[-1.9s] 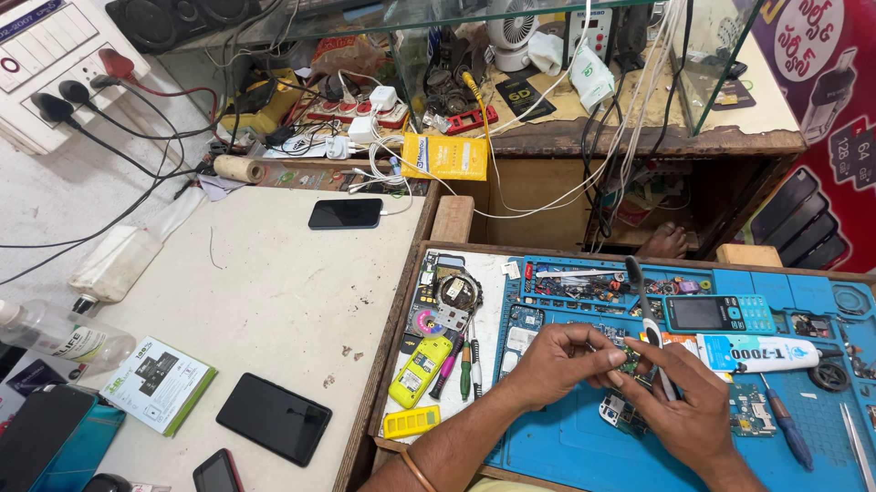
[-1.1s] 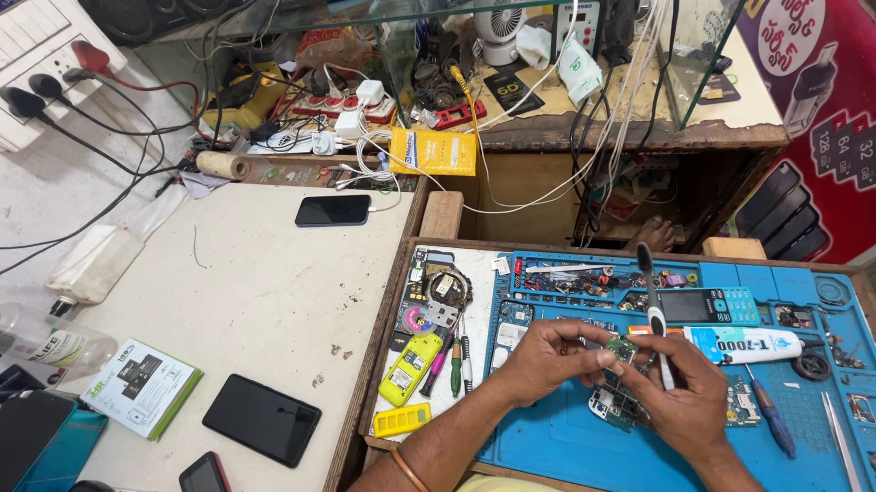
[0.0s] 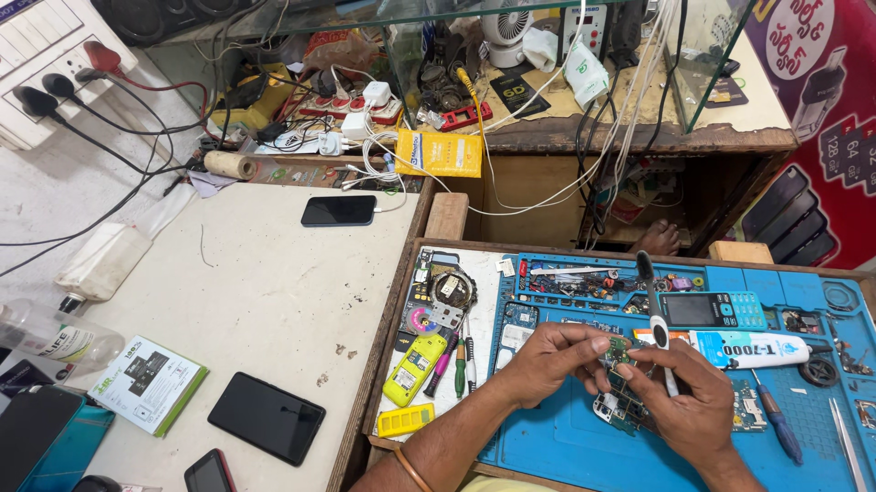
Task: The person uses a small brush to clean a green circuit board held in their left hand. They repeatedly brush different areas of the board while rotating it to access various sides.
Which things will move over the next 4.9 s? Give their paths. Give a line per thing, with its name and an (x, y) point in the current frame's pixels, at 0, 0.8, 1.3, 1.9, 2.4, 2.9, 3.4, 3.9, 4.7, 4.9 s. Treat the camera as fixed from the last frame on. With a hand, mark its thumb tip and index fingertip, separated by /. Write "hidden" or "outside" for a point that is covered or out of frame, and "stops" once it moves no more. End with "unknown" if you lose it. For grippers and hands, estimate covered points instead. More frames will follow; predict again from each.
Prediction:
left hand: (602, 341)/(621, 348) (602, 344)/(605, 359) (603, 343)/(609, 343) (610, 355)/(616, 351) (605, 344)/(615, 344) (605, 344)/(614, 345) (603, 338)/(613, 344) (606, 344)/(612, 347) (607, 350)/(610, 358) (611, 350)/(613, 356)
right hand: (624, 374)/(632, 352) (619, 380)/(627, 339) (619, 377)/(630, 337) (613, 379)/(627, 337) (618, 374)/(633, 334) (614, 376)/(631, 335) (614, 377)/(627, 342) (618, 373)/(632, 347) (615, 380)/(620, 344) (618, 380)/(624, 348)

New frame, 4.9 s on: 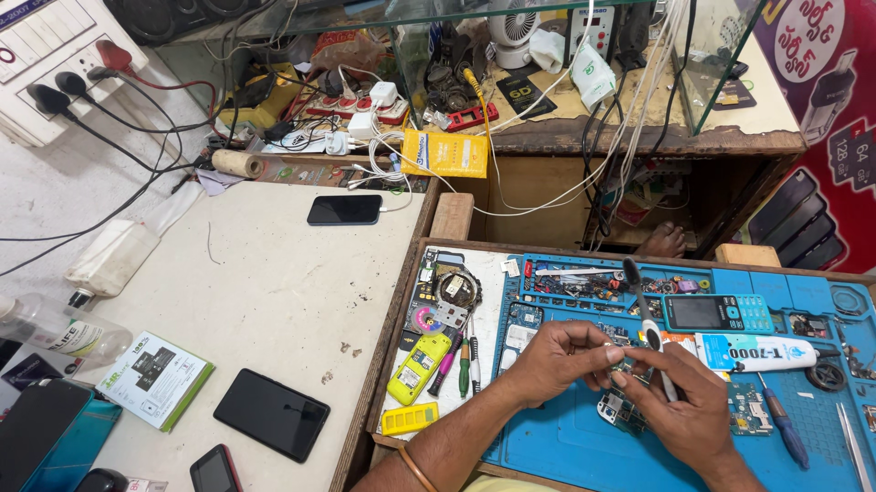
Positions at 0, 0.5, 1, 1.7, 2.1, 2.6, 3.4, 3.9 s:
black and white toothbrush: (650, 331) (660, 327) (660, 332) (665, 325) (662, 324) (639, 335) (609, 347) (606, 349)
left hand: (614, 352)/(616, 359) (611, 352)/(616, 352) (612, 350)/(616, 354) (617, 364)/(621, 355) (615, 363)/(618, 356) (675, 418)/(661, 394) (782, 445)/(775, 414) (842, 472)/(846, 436)
right hand: (621, 383)/(627, 350) (626, 378)/(636, 351) (629, 376)/(635, 350) (639, 366)/(640, 353) (637, 368)/(639, 354) (624, 377)/(629, 360) (596, 391)/(605, 372) (595, 391)/(599, 375)

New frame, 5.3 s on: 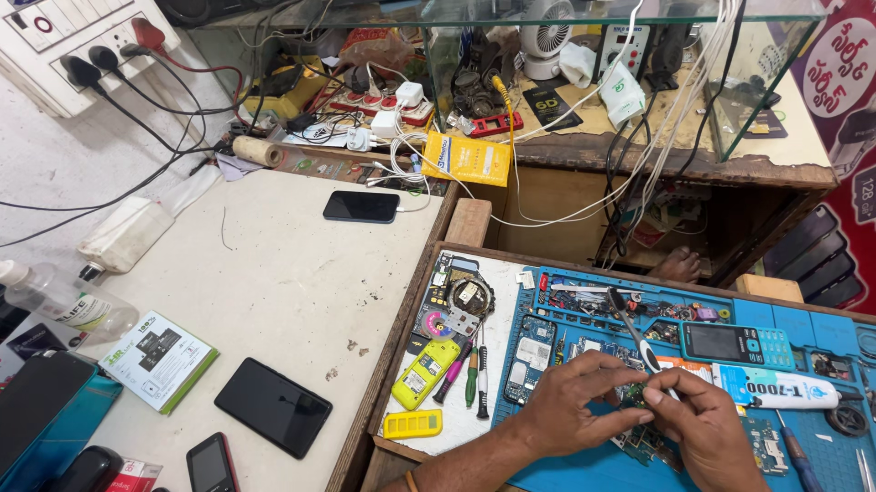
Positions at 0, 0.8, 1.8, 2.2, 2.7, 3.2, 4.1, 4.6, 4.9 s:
left hand: (645, 425)/(639, 380) (637, 413)/(641, 370) (644, 418)/(643, 373) (645, 415)/(643, 369) (642, 410)/(643, 368) (634, 400)/(640, 361) (645, 413)/(650, 372) (638, 398)/(646, 357) (636, 403)/(646, 362)

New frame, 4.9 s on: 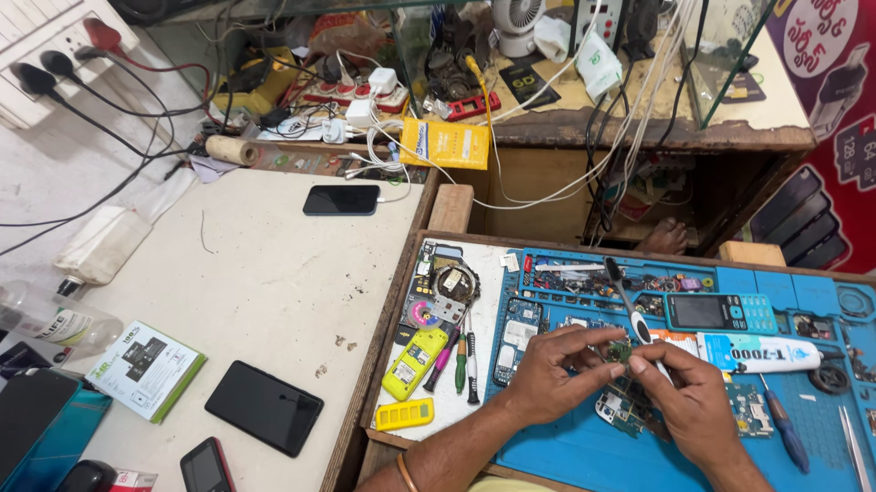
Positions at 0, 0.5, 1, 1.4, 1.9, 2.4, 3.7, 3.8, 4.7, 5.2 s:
black and white toothbrush: (638, 323) (643, 320) (652, 316) (653, 325) (684, 311) (661, 318) (639, 327) (642, 327) (646, 322) (634, 327)
left hand: (615, 374)/(623, 334) (616, 375)/(616, 343) (613, 367)/(609, 341) (623, 366)/(619, 362) (631, 359)/(638, 349) (619, 346)/(624, 343) (597, 341)/(599, 333) (598, 343)/(600, 335) (603, 352)/(611, 335) (600, 367)/(609, 331)
right hand: (637, 365)/(628, 363) (631, 366)/(625, 355) (629, 370)/(629, 347) (624, 383)/(630, 340) (651, 355)/(658, 338) (629, 367)/(636, 349) (610, 373)/(616, 348) (610, 376)/(619, 351) (609, 377)/(621, 339) (603, 381)/(614, 344)

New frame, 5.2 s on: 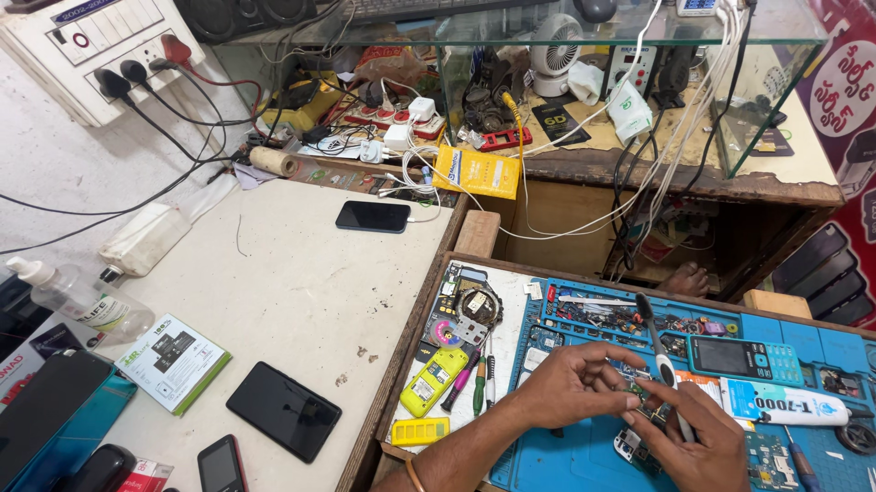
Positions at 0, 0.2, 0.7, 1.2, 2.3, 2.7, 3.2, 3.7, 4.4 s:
black and white toothbrush: (662, 365) (663, 364) (675, 363) (685, 366) (691, 365) (695, 364) (692, 364) (663, 365) (662, 368)
left hand: (627, 401)/(638, 366) (626, 396)/(633, 366) (626, 394)/(632, 380) (635, 395)/(641, 381) (641, 385)/(649, 362) (642, 393)/(652, 375) (640, 384)/(652, 368) (628, 398)/(624, 378) (622, 402)/(621, 382)
right hand: (627, 417)/(641, 380) (632, 415)/(642, 378) (634, 413)/(649, 383) (641, 415)/(661, 385) (649, 408)/(662, 384) (652, 408)/(666, 394) (654, 406)/(663, 389) (642, 405)/(644, 381) (638, 409)/(641, 390)

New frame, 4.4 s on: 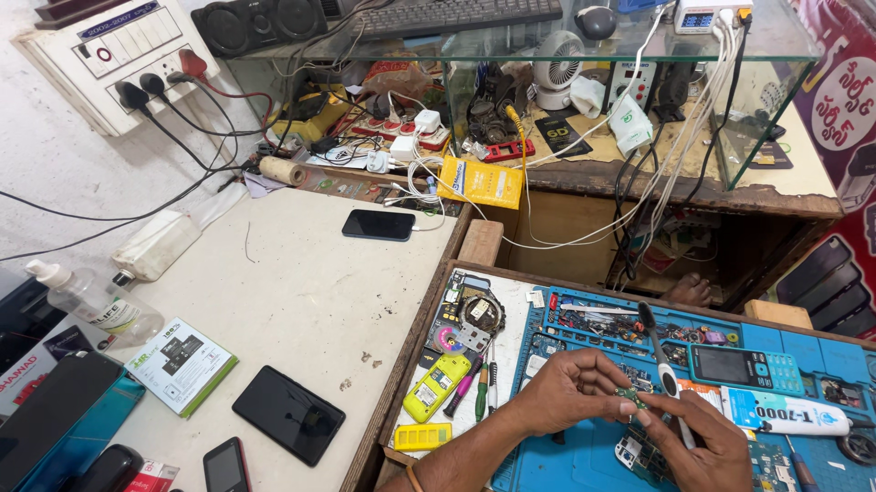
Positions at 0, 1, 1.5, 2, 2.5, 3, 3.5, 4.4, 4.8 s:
black and white toothbrush: (665, 374) (668, 373) (672, 369) (672, 372) (671, 369) (682, 368) (681, 368) (663, 365) (667, 367)
left hand: (624, 406)/(624, 387) (622, 397)/(622, 386) (622, 388)/(627, 373) (623, 382)/(629, 377) (626, 383)/(626, 382) (626, 393)/(633, 376) (625, 402)/(629, 375) stops

